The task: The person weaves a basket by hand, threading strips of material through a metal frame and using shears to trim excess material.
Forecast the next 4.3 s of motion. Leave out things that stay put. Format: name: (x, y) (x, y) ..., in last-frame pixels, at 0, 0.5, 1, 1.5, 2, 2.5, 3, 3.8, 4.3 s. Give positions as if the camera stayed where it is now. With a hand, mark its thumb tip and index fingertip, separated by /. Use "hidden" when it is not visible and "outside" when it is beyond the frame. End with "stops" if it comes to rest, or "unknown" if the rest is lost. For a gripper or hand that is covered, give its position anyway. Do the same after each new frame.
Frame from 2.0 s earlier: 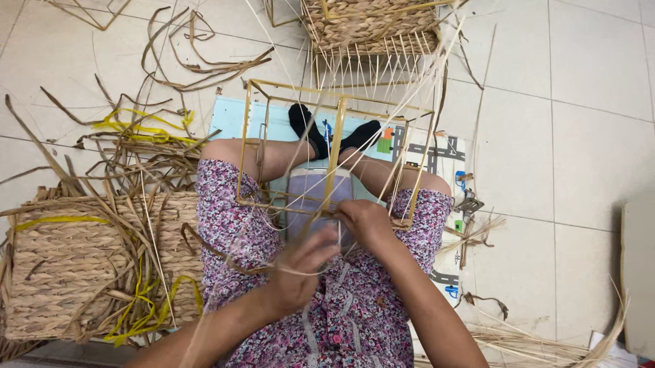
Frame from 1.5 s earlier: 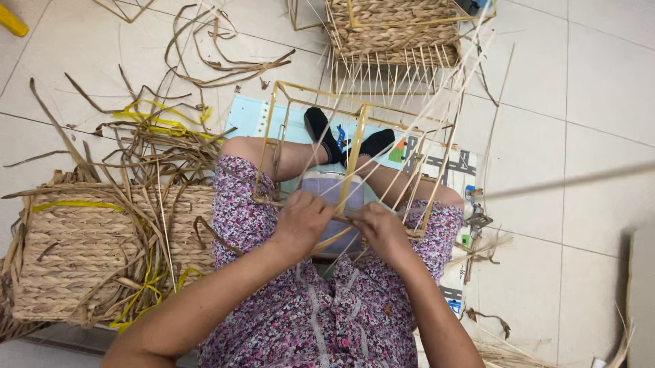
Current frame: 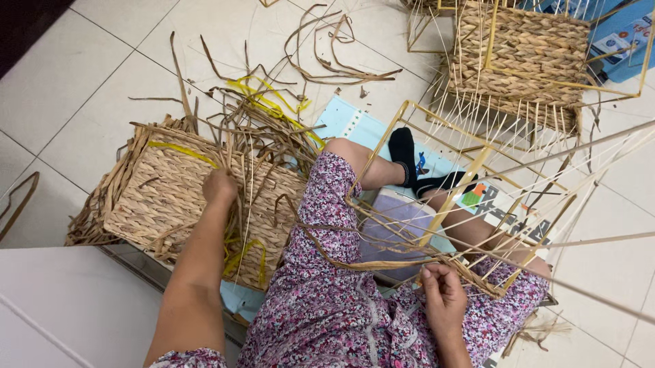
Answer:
gold metal basket frame with pale ribs: (455, 194) (455, 194) (455, 194) (455, 194) (455, 194) (455, 194) (468, 194) (477, 197) (469, 192)
dried brown water hyacinth strip: (225, 174) (223, 172) (369, 211) (343, 229) (383, 277) (379, 279) (373, 229) (379, 221) (355, 215)
left hand: (232, 176)/(230, 170) (227, 177)/(221, 180) (317, 284)/(334, 277) (334, 301)/(347, 298) (289, 267)/(295, 267) (375, 286)/(383, 270) (428, 254)/(430, 252) (427, 270)/(442, 254) (419, 231)/(417, 229)
right hand: (427, 273)/(428, 268) (416, 275)/(415, 270) (359, 295)/(368, 285) (357, 303)/(348, 279) (435, 289)/(434, 267) (397, 291)/(400, 283) (457, 261)/(458, 254) (450, 242)/(446, 246) (454, 244)/(455, 249)

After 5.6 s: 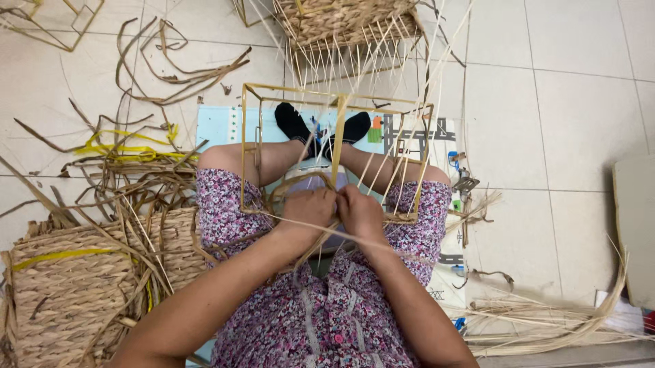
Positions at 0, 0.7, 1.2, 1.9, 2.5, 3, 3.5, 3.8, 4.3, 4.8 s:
dried brown water hyacinth strip: (302, 179) (307, 184) (360, 208) (314, 220) (285, 231) (269, 218) (271, 214) (250, 217) (264, 209) (274, 229)
left hand: (334, 207)/(326, 198) (322, 198)/(328, 191) (317, 220)/(318, 218) (294, 230)/(292, 229) (228, 245)/(250, 240) (187, 221)/(212, 223) (309, 229)/(309, 217) (300, 218)/(303, 210) (300, 269)/(304, 259) (322, 224)/(322, 212)
right hand: (338, 194)/(342, 193) (338, 203)/(333, 192) (386, 166)/(386, 164) (309, 258)/(298, 243) (233, 298)/(209, 288) (300, 243)/(294, 232) (341, 205)/(340, 206) (334, 216)/(330, 202) (328, 213)/(332, 206) (334, 223)/(334, 216)

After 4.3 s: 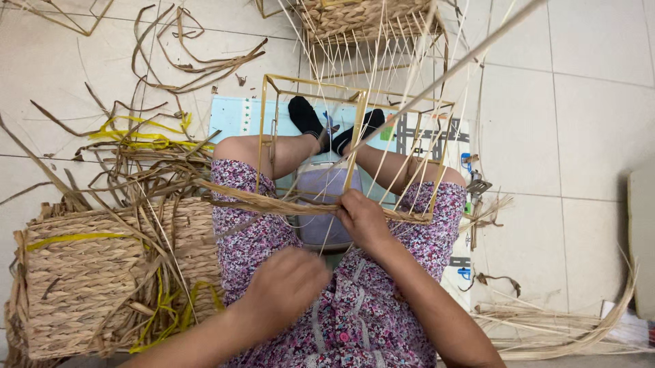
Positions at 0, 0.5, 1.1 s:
dried brown water hyacinth strip: (271, 204) (280, 225) (305, 256)
left hand: (306, 267)/(311, 258) (328, 223)/(329, 211) (303, 269)/(314, 255)

